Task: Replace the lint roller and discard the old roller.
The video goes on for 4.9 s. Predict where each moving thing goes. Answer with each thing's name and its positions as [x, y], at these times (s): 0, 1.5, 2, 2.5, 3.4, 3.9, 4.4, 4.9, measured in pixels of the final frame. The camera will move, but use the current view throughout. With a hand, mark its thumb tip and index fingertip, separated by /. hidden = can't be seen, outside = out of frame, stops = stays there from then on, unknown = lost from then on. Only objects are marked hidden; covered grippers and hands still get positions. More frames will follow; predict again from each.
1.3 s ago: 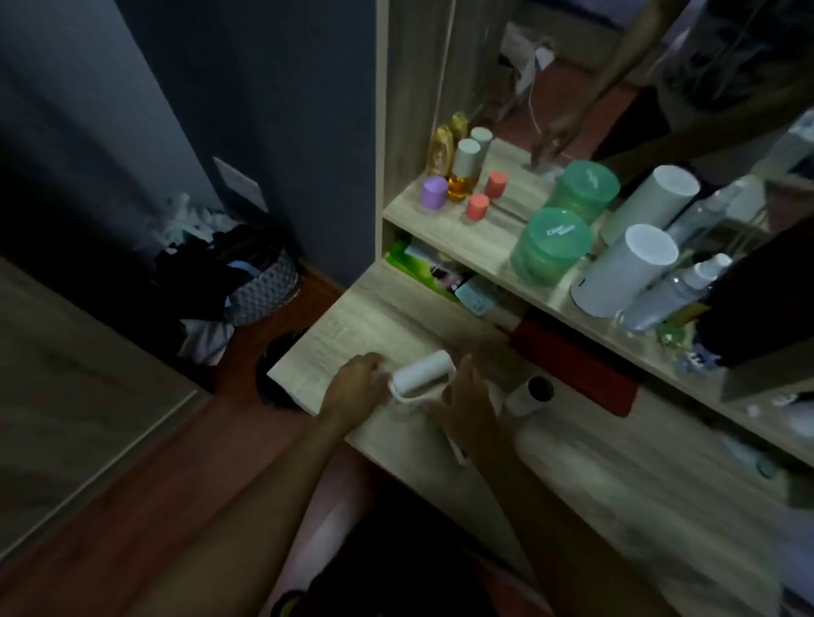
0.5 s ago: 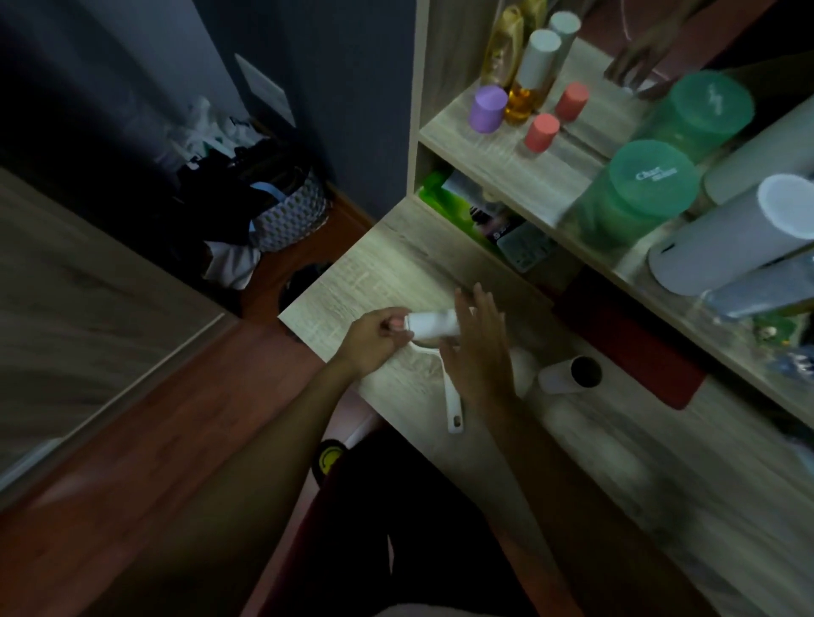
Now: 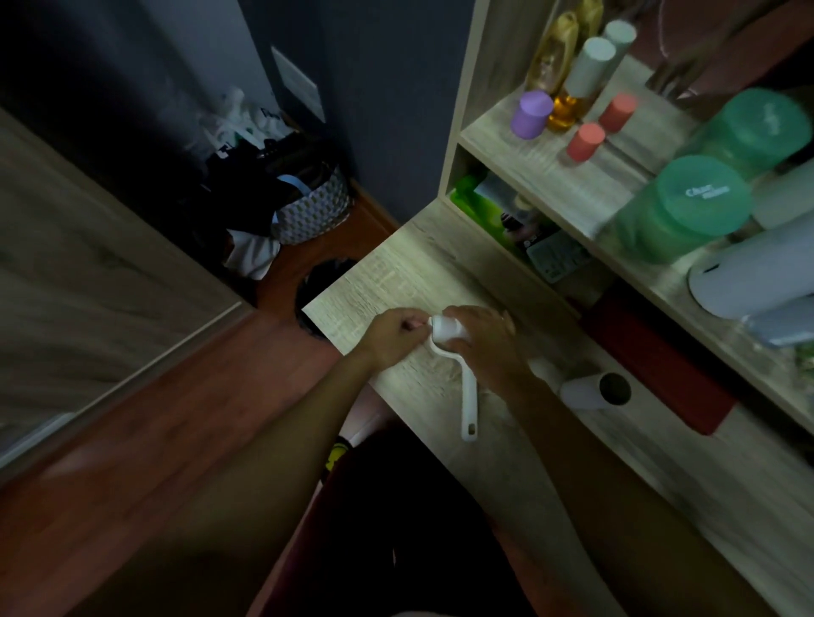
white lint roller handle: [464, 369] [423, 329] [429, 324] [434, 326] [441, 320] [438, 327] [429, 301] [433, 301]
white lint roll: [450, 328] [458, 295] [466, 306] [472, 312] [480, 308] [467, 307] [490, 310] [487, 315]
left hand: [426, 329]/[429, 323] [439, 286]/[441, 270] [453, 278]/[453, 266] [459, 292]/[462, 280] [457, 274]/[472, 271] [456, 277]/[460, 268] [420, 263]/[439, 242] [425, 246]/[429, 236]
right hand: [444, 343]/[446, 313] [446, 298]/[456, 274] [447, 288]/[457, 274] [454, 290]/[461, 285] [470, 292]/[473, 291] [463, 276]/[471, 275] [487, 273]/[492, 280] [479, 294]/[490, 287]

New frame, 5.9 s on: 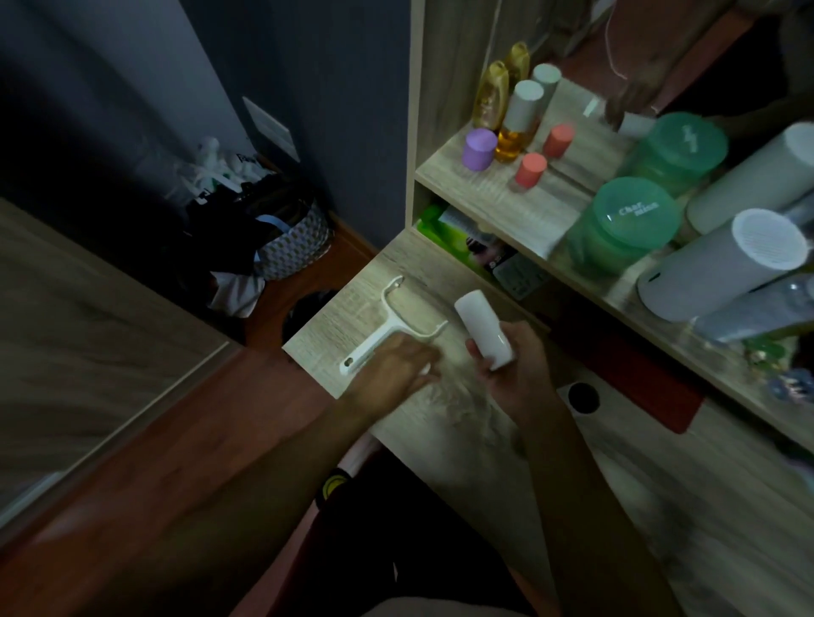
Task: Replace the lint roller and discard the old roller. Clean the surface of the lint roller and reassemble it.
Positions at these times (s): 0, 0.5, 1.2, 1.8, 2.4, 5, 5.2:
white lint roll: [483, 328] [482, 325] [437, 313] [406, 305] [280, 272] hidden [173, 339]
left hand: [439, 376]/[436, 362] [419, 323]/[419, 302] [412, 280]/[413, 284] [380, 278]/[378, 281] [286, 264]/[269, 258] [155, 221]/[178, 203] [193, 203]/[199, 172]
right hand: [494, 330]/[480, 327] [503, 319]/[483, 328] [465, 317]/[463, 320] [462, 362]/[477, 349] [412, 313]/[439, 293] [176, 260]/[213, 229] [205, 253]/[248, 213]

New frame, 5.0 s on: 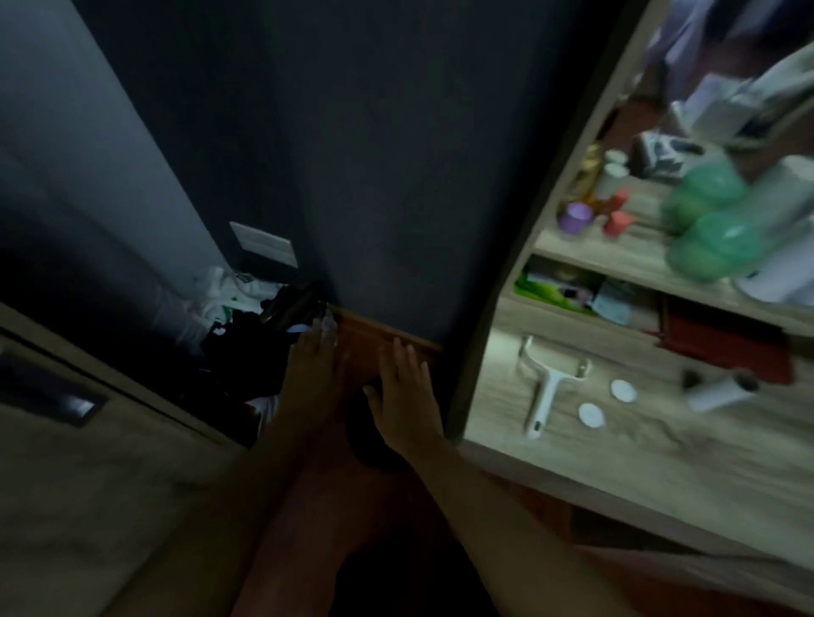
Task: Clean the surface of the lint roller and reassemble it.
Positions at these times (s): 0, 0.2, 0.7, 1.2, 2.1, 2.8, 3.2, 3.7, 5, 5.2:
white lint roll: [722, 391] [722, 391] [722, 391] [720, 388] [654, 370] [600, 361] [598, 368] [607, 355] [592, 354] [591, 356]
round white end cap: [591, 415] [591, 415] [591, 415] [601, 415] [639, 377] hidden hidden hidden [733, 455] [733, 455]
round white end cap: [623, 391] [623, 391] [623, 391] [623, 391] [623, 391] [623, 391] [628, 386] [646, 344] [599, 330] [598, 331]
left hand: [344, 353]/[328, 332] [413, 322]/[393, 294] [618, 378]/[598, 345] [606, 424]/[590, 393] [628, 368]/[619, 361] [586, 364]/[567, 350] [586, 371]/[563, 358] [596, 356]/[578, 349] [590, 340]/[580, 326] [589, 341]/[579, 326]
right hand: [368, 384]/[387, 344] [448, 362]/[467, 316] [676, 400]/[685, 358] [723, 401]/[715, 380] [674, 366]/[671, 353] [636, 368]/[624, 347] [620, 389]/[607, 377] [647, 351]/[623, 353] [597, 339]/[579, 333] [594, 344]/[574, 336]

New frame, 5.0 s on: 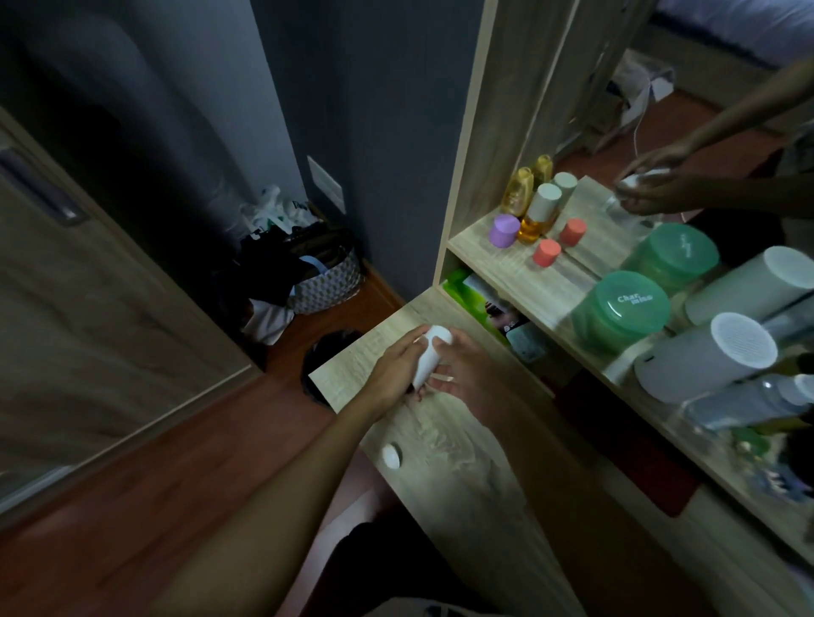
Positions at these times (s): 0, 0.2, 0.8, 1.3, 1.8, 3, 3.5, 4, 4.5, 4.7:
white lint roller handle: [402, 384] [402, 384] [402, 384] [402, 384] [402, 384] [402, 384] [402, 384] [425, 381] [471, 404] [465, 408]
white lint roll: [429, 356] [425, 357] [436, 370] [442, 384] [446, 389] [420, 363] [410, 348] [410, 333] [410, 341] [418, 346]
round white end cap: [390, 455] [390, 455] [390, 455] [386, 470] [391, 435] hidden hidden hidden hidden hidden
round white end cap: [440, 335] [436, 335] [458, 355] [467, 368] [470, 372] hidden hidden hidden hidden hidden
left hand: [421, 337]/[432, 325] [418, 337]/[430, 325] [393, 376]/[402, 377] [387, 477]/[395, 411] [399, 437]/[396, 436] [407, 345]/[428, 339] [409, 332]/[427, 320] [405, 308]/[412, 301] [402, 317]/[412, 310] [407, 320]/[421, 316]
right hand: [433, 341]/[433, 334] [423, 343]/[428, 334] [443, 360]/[450, 351] [451, 373]/[458, 363] [454, 379]/[463, 367] [432, 352]/[435, 344] [432, 327]/[436, 326] [429, 373]/[440, 399] [457, 409]/[469, 393] [464, 413]/[472, 396]

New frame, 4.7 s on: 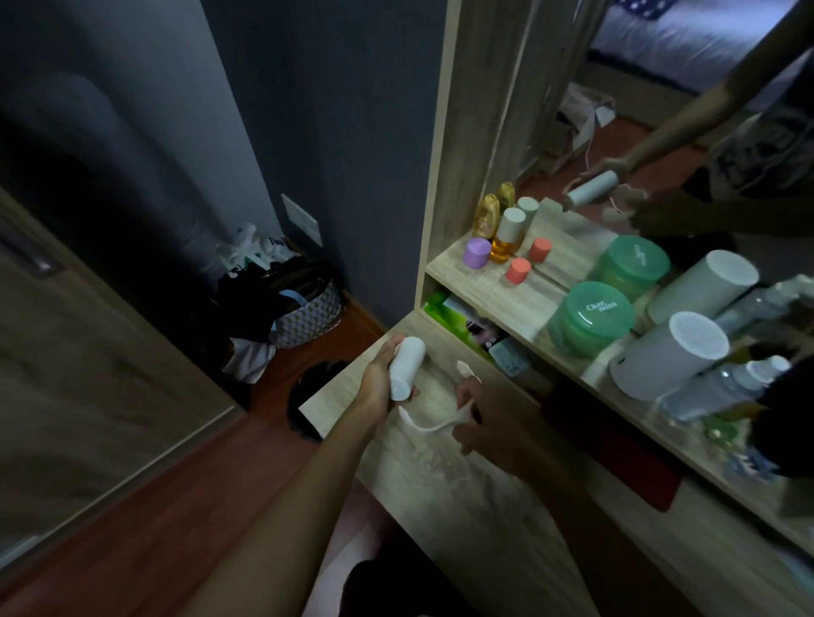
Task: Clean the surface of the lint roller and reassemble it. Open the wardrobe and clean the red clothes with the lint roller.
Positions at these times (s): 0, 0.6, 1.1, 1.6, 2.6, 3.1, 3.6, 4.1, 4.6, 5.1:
white lint roller handle: [458, 420] [459, 411] [472, 398] [489, 424] [506, 409] [482, 412] [489, 423] [430, 413] [232, 393] outside
white lint roll: [406, 368] [421, 376] [424, 362] [437, 379] [444, 368] [434, 368] [439, 372] [388, 363] [288, 325] [104, 291]
left hand: [394, 343]/[406, 338] [416, 360]/[430, 342] [421, 337]/[438, 333] [440, 354]/[447, 341] [453, 352]/[450, 327] [457, 374]/[448, 341] [462, 378]/[457, 346] [383, 337]/[384, 335] [222, 399]/[215, 374] [43, 367]/[49, 333]
right hand: [457, 429]/[462, 411] [423, 425]/[453, 370] [424, 415]/[462, 364] [460, 349]/[469, 324] [479, 332]/[462, 330] [462, 342]/[447, 335] [465, 354]/[449, 346] [425, 395]/[429, 403] [305, 379]/[308, 338] [136, 324]/[143, 291]

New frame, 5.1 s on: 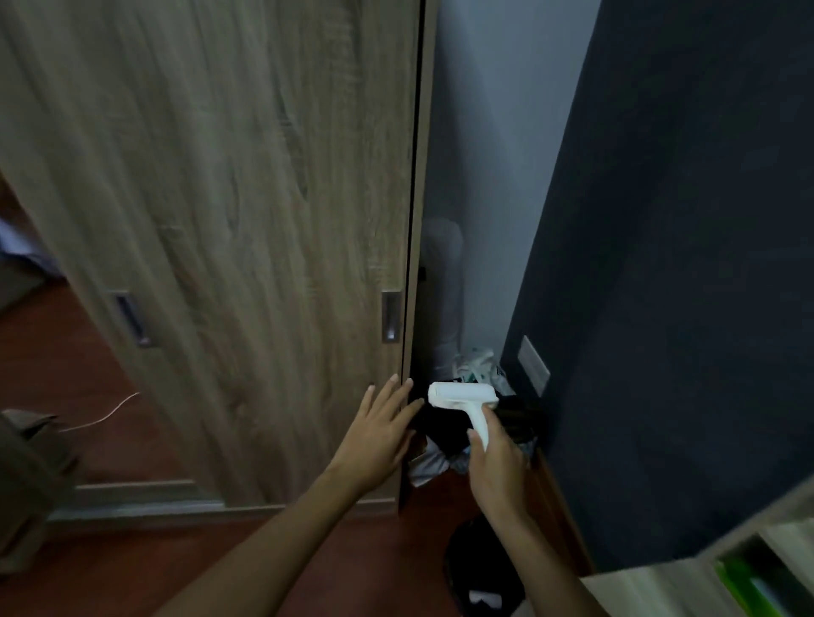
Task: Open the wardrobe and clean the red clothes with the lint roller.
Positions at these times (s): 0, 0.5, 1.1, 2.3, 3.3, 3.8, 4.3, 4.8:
white lint roller handle: [473, 411] [425, 360] [435, 358] [337, 353] [265, 337] [250, 333] [225, 311] [262, 238]
white lint roll: [462, 393] [421, 348] [429, 347] [329, 343] [257, 328] [243, 324] [216, 295] [255, 209]
wooden sliding wardrobe door: [248, 254] [248, 254] [282, 239] [149, 233] [3, 226] outside outside outside
left hand: [408, 432]/[417, 405] [366, 359]/[385, 334] [373, 336]/[391, 319] [266, 340]/[282, 320] [176, 290]/[195, 269] [128, 291]/[147, 267] [97, 292]/[118, 263] [208, 205]/[208, 171]
right hand: [472, 432]/[484, 406] [420, 368]/[437, 355] [432, 365]/[446, 353] [332, 363]/[345, 348] [262, 345]/[273, 331] [247, 345]/[263, 328] [221, 330]/[235, 304] [253, 258]/[270, 235]

